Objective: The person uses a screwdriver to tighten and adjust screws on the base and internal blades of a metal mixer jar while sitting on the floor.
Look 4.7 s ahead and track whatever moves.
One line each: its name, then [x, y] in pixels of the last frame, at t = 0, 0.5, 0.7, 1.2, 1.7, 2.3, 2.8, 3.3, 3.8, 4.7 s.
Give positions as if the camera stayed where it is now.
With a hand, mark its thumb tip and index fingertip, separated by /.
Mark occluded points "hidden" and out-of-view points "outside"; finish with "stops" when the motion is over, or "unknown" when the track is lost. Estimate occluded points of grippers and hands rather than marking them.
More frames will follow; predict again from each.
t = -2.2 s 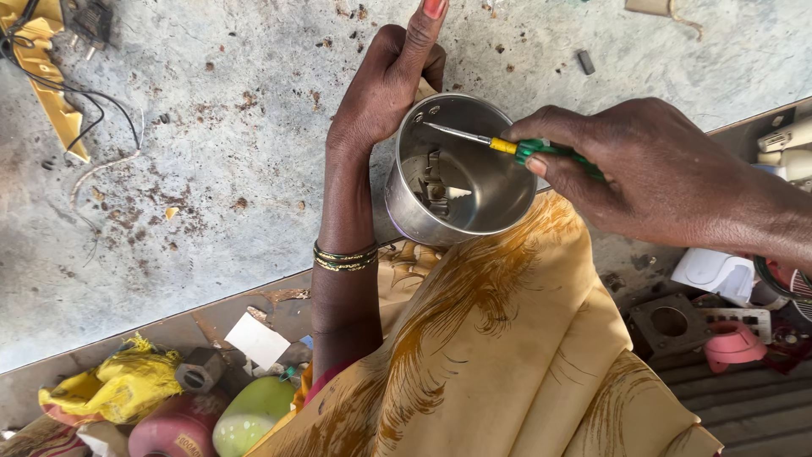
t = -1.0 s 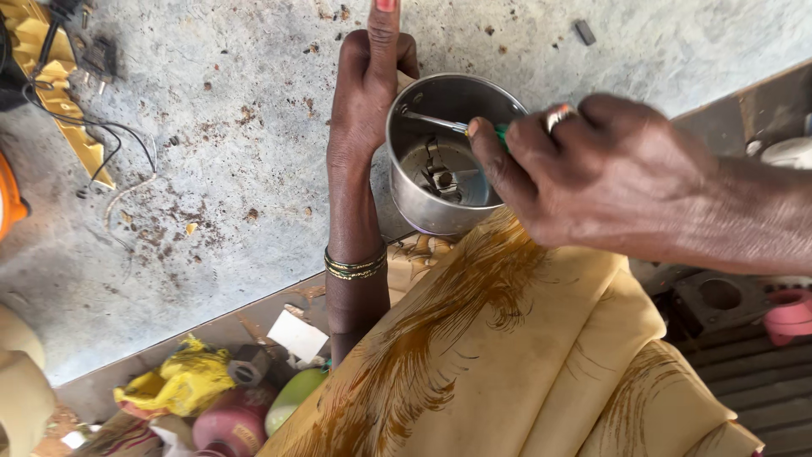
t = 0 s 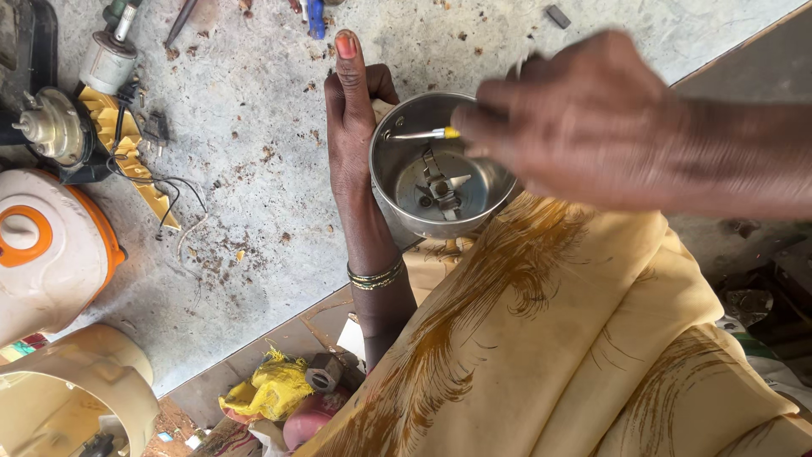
steel mixer jar with cream handle: [443, 165] [452, 168] [451, 170] [455, 174] [455, 174] [457, 173] [458, 174] [450, 174] [458, 166] [463, 173]
green and yellow screwdriver: [457, 132] [463, 139] [468, 139] [479, 140] [481, 148] [483, 149] [482, 147] [461, 152] [479, 142] [495, 151]
left hand: [340, 54]/[387, 108] [345, 66]/[392, 120] [352, 71]/[399, 116] [348, 65]/[396, 121] [347, 60]/[399, 119] [353, 64]/[401, 118] [354, 65]/[400, 121] [347, 67]/[394, 117] [341, 75]/[387, 122] [343, 71]/[397, 118]
right hand: [489, 139]/[472, 108] [505, 140]/[486, 102] [485, 138]/[458, 129] [511, 163]/[491, 133] [508, 168]/[495, 141] [500, 164]/[487, 141] [506, 163]/[492, 143] [508, 165]/[476, 136] [507, 159]/[502, 136] [526, 174]/[507, 137]

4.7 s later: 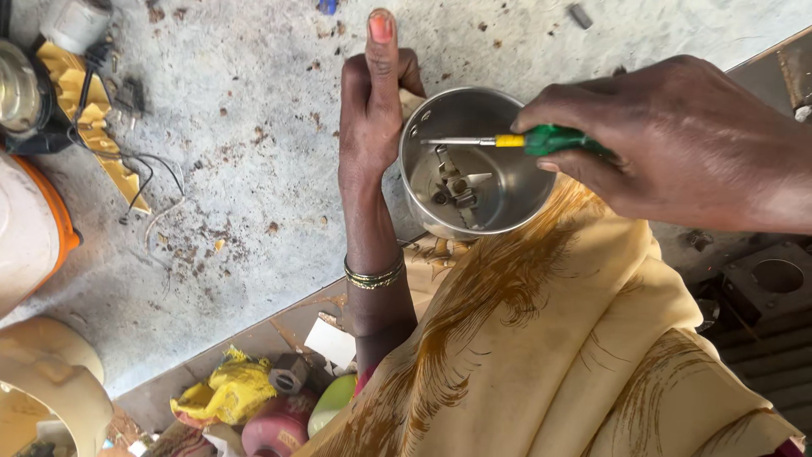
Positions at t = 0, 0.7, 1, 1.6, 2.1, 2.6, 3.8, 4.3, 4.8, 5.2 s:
green and yellow screwdriver: [519, 141] [514, 146] [520, 144] [510, 160] [527, 148] [517, 150] [489, 151] [500, 146] [490, 151] [513, 150]
left hand: [366, 46]/[409, 103] [375, 45]/[412, 106] [381, 50]/[416, 104] [391, 62]/[423, 112] [365, 62]/[409, 106] [359, 58]/[407, 105] [351, 67]/[397, 108] [355, 78]/[395, 99] [358, 73]/[400, 111] [357, 67]/[402, 108]
right hand: [550, 166]/[532, 128] [529, 167]/[519, 140] [534, 164]/[518, 137] [517, 167]/[486, 157] [556, 169]/[534, 144] [540, 181]/[521, 147] [557, 170]/[514, 143] [521, 176]/[531, 151] [543, 167]/[518, 142] [542, 183]/[528, 142]

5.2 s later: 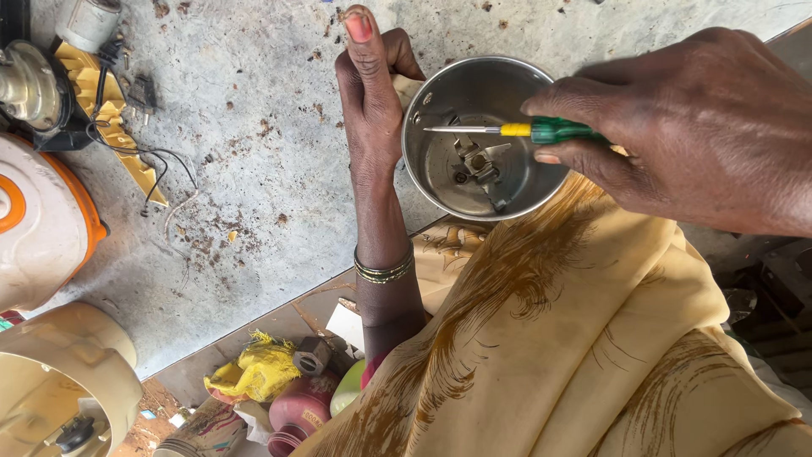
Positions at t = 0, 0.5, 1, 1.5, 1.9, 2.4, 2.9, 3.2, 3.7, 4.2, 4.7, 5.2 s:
steel mixer jar with cream handle: [486, 140] [488, 143] [490, 143] [493, 141] [498, 142] [502, 139] [502, 139] [499, 142] [493, 139] [497, 125] [471, 143] [474, 157]
green and yellow screwdriver: [523, 129] [522, 132] [527, 127] [528, 129] [512, 142] [532, 128] [528, 143] [514, 149] [514, 139] [570, 118] [528, 132] [515, 124]
left hand: [356, 45]/[409, 88] [355, 42]/[412, 90] [357, 45]/[415, 89] [365, 43]/[420, 86] [367, 54]/[417, 94] [364, 64]/[414, 98] [366, 78]/[415, 98] [356, 76]/[412, 104] [349, 85]/[409, 93] [351, 71]/[404, 94] [343, 33]/[399, 93] [366, 34]/[412, 89]
right hand: [553, 164]/[539, 120] [556, 163]/[530, 118] [564, 157]/[538, 120] [564, 161]/[537, 121] [577, 182]/[537, 129] [551, 151]/[549, 137] [563, 170]/[553, 143] [532, 181]/[532, 133] [538, 171]/[531, 134] [600, 170]/[579, 109] [559, 169]/[529, 126] [551, 156]/[518, 118]

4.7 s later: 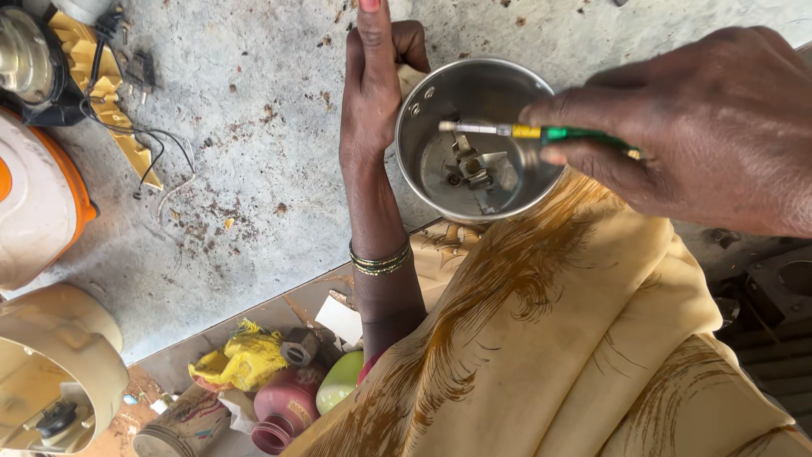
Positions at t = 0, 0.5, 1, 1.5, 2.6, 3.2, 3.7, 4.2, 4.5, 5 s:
steel mixer jar with cream handle: [478, 141] [480, 155] [487, 154] [487, 152] [537, 159] [525, 162] [528, 160] [463, 149] [466, 136] [484, 134]
green and yellow screwdriver: [538, 132] [526, 124] [527, 125] [506, 124] [482, 161] [467, 176] [479, 190] [533, 157] [537, 129] [526, 98]
left hand: [359, 19]/[409, 86] [383, 22]/[421, 83] [384, 18]/[418, 92] [378, 23]/[415, 95] [418, 231]/[426, 173] [406, 235]/[425, 173] [424, 225]/[434, 173] [326, 63]/[384, 99] outside/[413, 70] outside/[420, 78]
right hand: [566, 170]/[539, 127] [559, 157]/[528, 118] [552, 153]/[537, 117] [552, 143]/[536, 109] [482, 202]/[491, 170] [479, 201]/[473, 191] [476, 220]/[485, 209] [594, 195]/[551, 128] [558, 159]/[549, 115] [549, 129]/[527, 86]

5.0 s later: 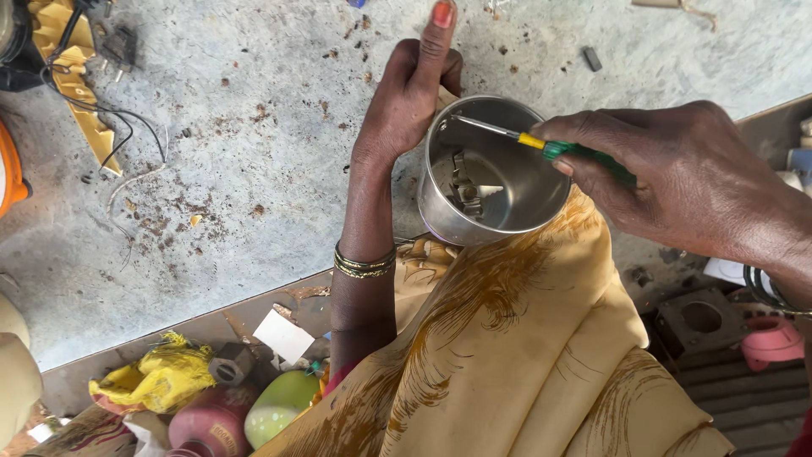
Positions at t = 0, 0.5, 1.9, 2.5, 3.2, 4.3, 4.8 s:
steel mixer jar with cream handle: [494, 170] [493, 177] [495, 175] [496, 175] [501, 178] [508, 177] [510, 176]
green and yellow screwdriver: [543, 145] [537, 159] [521, 155] [516, 166] [544, 158] stops
left hand: [427, 27]/[433, 108] [424, 35]/[435, 110] [416, 42]/[434, 112] [422, 36]/[432, 113] [423, 42]/[438, 114] [424, 52]/[436, 121] [425, 55]/[436, 120]
right hand: [562, 175]/[544, 133] [559, 191]/[545, 154] [565, 193]/[542, 160] [544, 191]/[533, 145] [570, 194]/[553, 146] [583, 195]/[555, 161] [580, 186]/[586, 164]

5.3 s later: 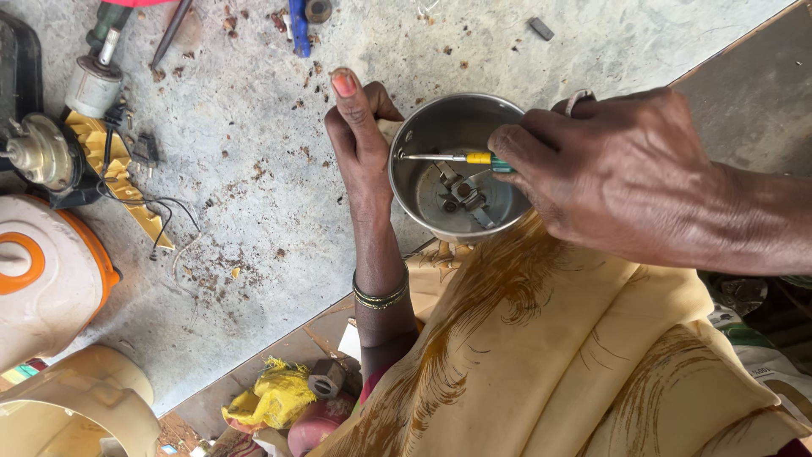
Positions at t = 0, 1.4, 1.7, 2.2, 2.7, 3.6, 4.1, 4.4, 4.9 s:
steel mixer jar with cream handle: [462, 168] [451, 172] [454, 191] [455, 192] [461, 194] [469, 188] [472, 185] stops
left hand: [339, 93]/[387, 133] [326, 92]/[379, 133] [350, 77]/[397, 137] [353, 77]/[397, 138] [357, 74]/[403, 142] [353, 80]/[403, 138] [351, 82]/[390, 140] [358, 84]/[394, 141] [342, 95]/[393, 143]
right hand: [526, 164]/[532, 143] [522, 175]/[519, 134] [520, 186]/[495, 143] [518, 187]/[491, 150] [510, 187]/[498, 154] [516, 186]/[510, 156] [531, 172]/[517, 149] [533, 180]/[521, 141] [552, 185]/[528, 156]

